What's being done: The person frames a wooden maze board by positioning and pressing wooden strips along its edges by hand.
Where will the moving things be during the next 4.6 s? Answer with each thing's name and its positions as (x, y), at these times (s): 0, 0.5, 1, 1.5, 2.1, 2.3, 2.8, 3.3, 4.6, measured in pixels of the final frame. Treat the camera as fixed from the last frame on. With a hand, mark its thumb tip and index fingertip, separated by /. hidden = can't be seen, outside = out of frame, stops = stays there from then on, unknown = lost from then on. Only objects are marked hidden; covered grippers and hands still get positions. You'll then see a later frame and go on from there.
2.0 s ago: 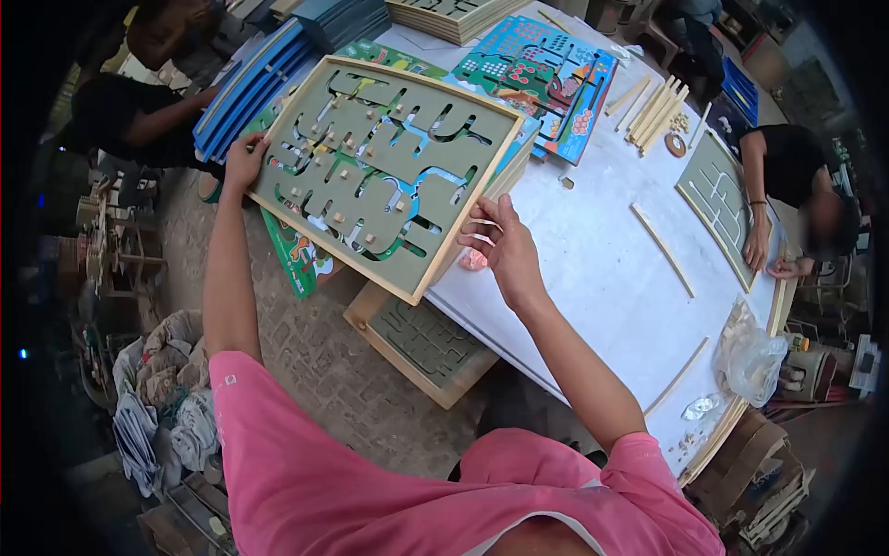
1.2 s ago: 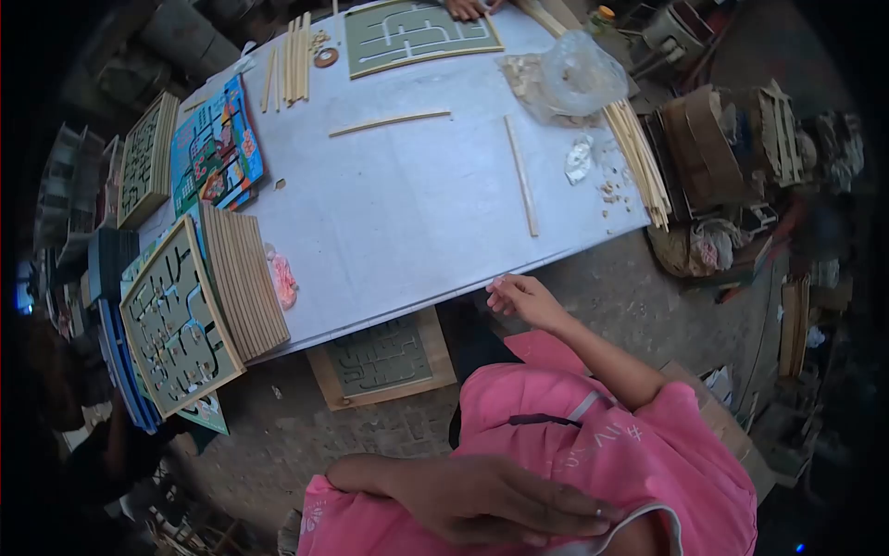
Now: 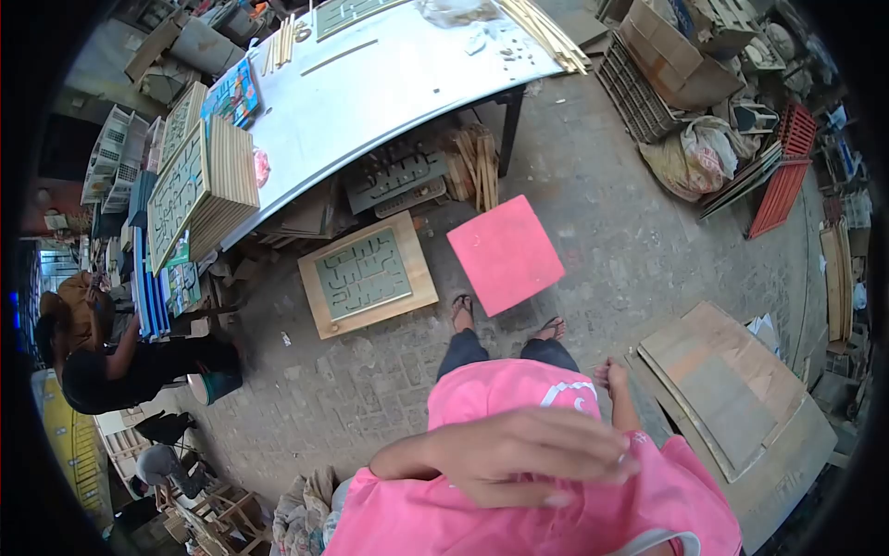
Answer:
left hand: (565, 508)/(607, 477) outside (421, 355)/(418, 349) (423, 353)/(431, 349) (501, 396)/(492, 357) (529, 437)/(516, 405) (523, 450)/(519, 451) (504, 443)/(498, 442) (524, 476)/(522, 472)
right hand: (610, 355)/(604, 364) (564, 341)/(560, 350) (497, 351)/(519, 334) (512, 353)/(524, 348) (617, 347)/(534, 320) (655, 391)/(562, 382) (637, 532)/(589, 418) (595, 487)/(563, 391) (519, 479)/(520, 409)

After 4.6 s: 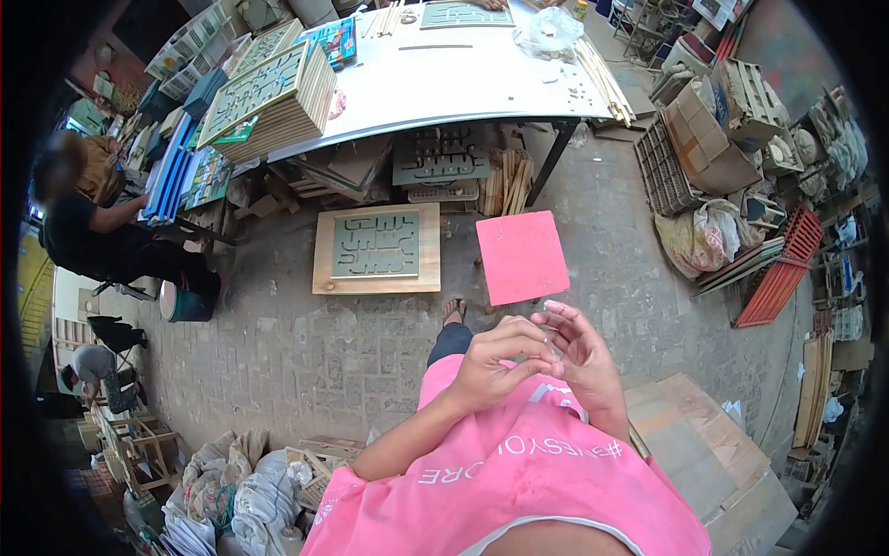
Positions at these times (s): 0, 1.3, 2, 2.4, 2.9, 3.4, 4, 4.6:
green maze board with two edge strips: (376, 245) (376, 245) (376, 245) (378, 244) (377, 245) (375, 247) (382, 245) (456, 275)
left hand: (549, 368)/(548, 362) (445, 371)/(441, 370) (334, 290)/(337, 291) (336, 258)/(327, 255) (337, 251)/(335, 254) (326, 252)/(328, 255) (314, 244)/(322, 240) (338, 220)/(343, 216)
right hand: (544, 370)/(553, 301) (486, 313)/(493, 318) (426, 292)/(435, 299) (413, 245)/(423, 243) (413, 242)/(424, 240) (419, 247)/(423, 246) (446, 244)/(448, 249) (587, 331)/(571, 303)

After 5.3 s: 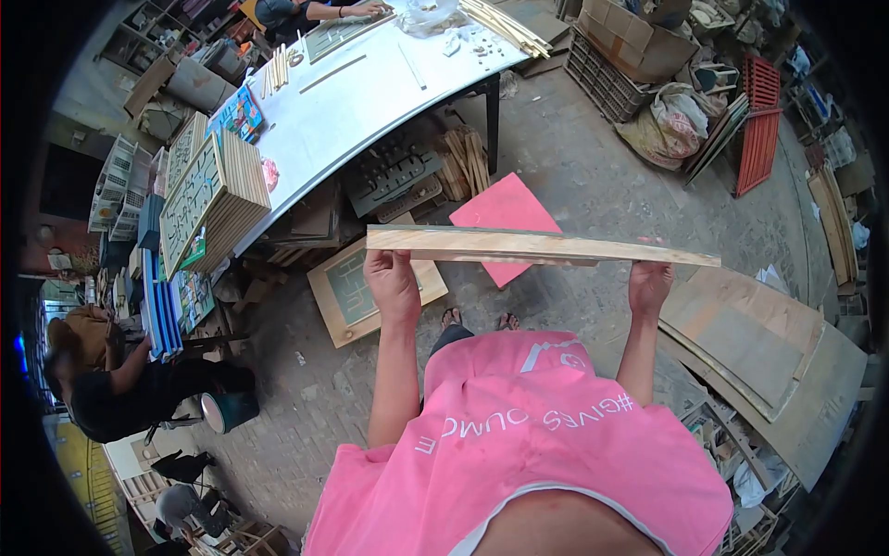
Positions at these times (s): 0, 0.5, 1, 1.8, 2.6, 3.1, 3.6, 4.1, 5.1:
green maze board with two edge strips: (528, 249) (486, 202) (389, 153) (340, 116) (337, 112) (377, 146) (365, 134) (359, 145) (398, 109)
left hand: (399, 248)/(398, 233) (411, 211)/(403, 215) (373, 166)/(362, 166) (338, 144)/(323, 141) (333, 144)/(319, 141) (243, 168)/(249, 157) (245, 191)/(256, 177) (258, 189)/(268, 179) (335, 169)/(356, 170)
right hand: (664, 259)/(657, 243) (715, 258)/(714, 237) (456, 157)/(449, 98) (363, 103)/(372, 83) (353, 115)/(360, 77) (519, 68)/(537, 45) (474, 76)/(473, 56) (451, 74)/(453, 59) (417, 34)/(432, 53)

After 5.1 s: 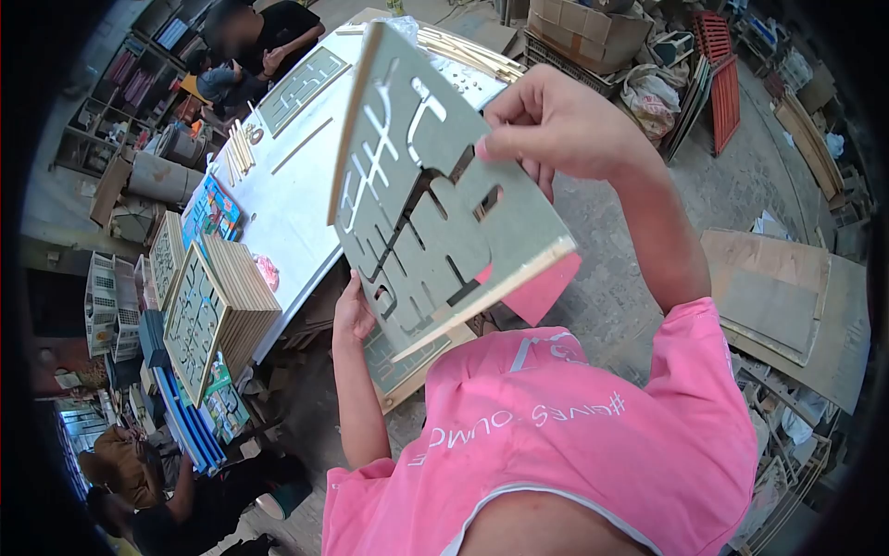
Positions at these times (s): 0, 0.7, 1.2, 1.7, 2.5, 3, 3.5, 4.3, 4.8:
green maze board with two edge strips: (424, 208) (498, 207) (586, 194) (571, 210) (324, 223) (316, 234) (308, 235) (304, 201) (321, 213)
left hand: (351, 269)/(373, 265) (411, 290)/(429, 296) (482, 273)/(506, 275) (459, 281)/(479, 270) (258, 268)/(272, 259) (254, 270)/(270, 266) (247, 271)/(263, 266) (257, 252)/(264, 237) (263, 255)/(270, 248)
right hand: (481, 153)/(499, 172) (688, 72)/(617, 71) (735, 134)/(708, 125) (737, 153)/(693, 130) (298, 321)/(258, 279) (277, 317)/(252, 298) (266, 316)/(247, 306) (283, 284)/(256, 269) (371, 109)/(381, 117)

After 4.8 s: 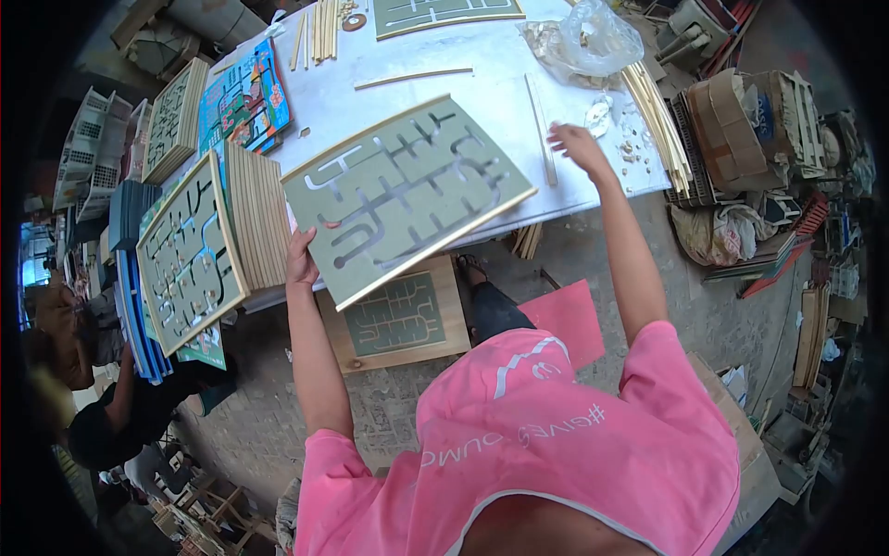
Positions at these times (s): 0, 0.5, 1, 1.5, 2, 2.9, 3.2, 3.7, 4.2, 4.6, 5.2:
green maze board with two edge strips: (406, 195) (405, 186) (412, 177) (413, 171) (400, 179) (400, 179) (400, 179) (400, 179) (400, 179) (400, 179) (394, 184)
left hand: (311, 226)/(321, 213) (319, 206)/(324, 197) (330, 192)/(321, 194) (334, 206)/(315, 201) (369, 278)/(362, 269) (349, 283)/(342, 281) (342, 274)/(338, 270) (340, 270)/(339, 264) (339, 278)/(338, 264) (331, 271)/(335, 264) (336, 262)/(332, 264)
right hand: (550, 124)/(548, 135) (497, 154)/(494, 156) (496, 152)/(504, 146) (503, 148)/(506, 144) (511, 171)/(512, 158) (448, 217)/(444, 212) (354, 257)/(349, 258) (348, 255)/(343, 257) (348, 258)/(346, 257) (348, 259)/(348, 257) (339, 254)/(339, 252)

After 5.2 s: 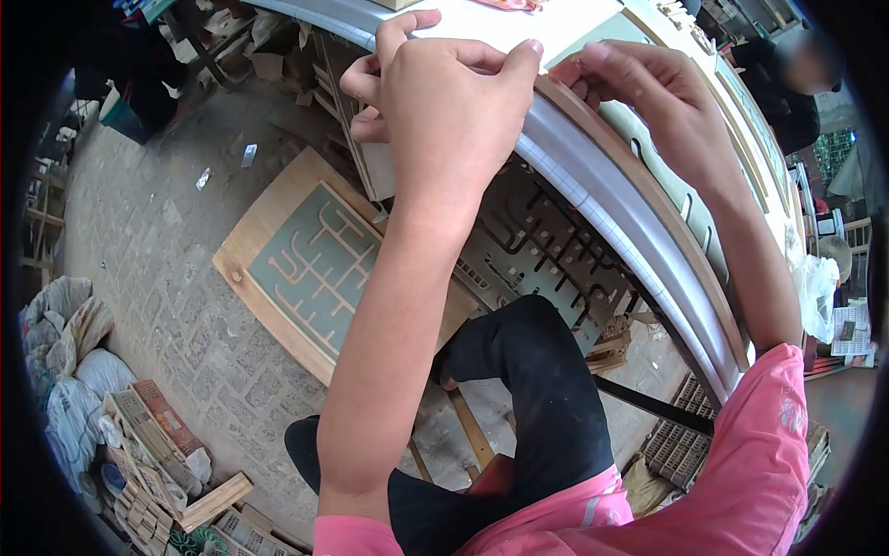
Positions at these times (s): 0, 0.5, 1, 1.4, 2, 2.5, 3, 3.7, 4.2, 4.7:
green maze board with two edge strips: (674, 160) (664, 150) (674, 149) (676, 148) (680, 150) (675, 173) (688, 192) stops
left hand: (535, 67)/(494, 71) (480, 72)/(480, 57) (471, 76)/(474, 64) (485, 74)/(482, 68) (486, 83)/(478, 80) (546, 74)/(503, 79) (496, 63)/(461, 64) (764, 398)/(793, 362) (769, 351)/(776, 323) (775, 367)/(773, 339)
right hand: (597, 61)/(565, 70) (545, 59)/(542, 35) (562, 67)/(556, 40) (558, 71)/(554, 45) (591, 19)/(559, 29) (559, 53)/(550, 45) (846, 299)/(839, 299) (760, 404)/(781, 377) (776, 384)/(780, 363) (777, 394)/(777, 375)

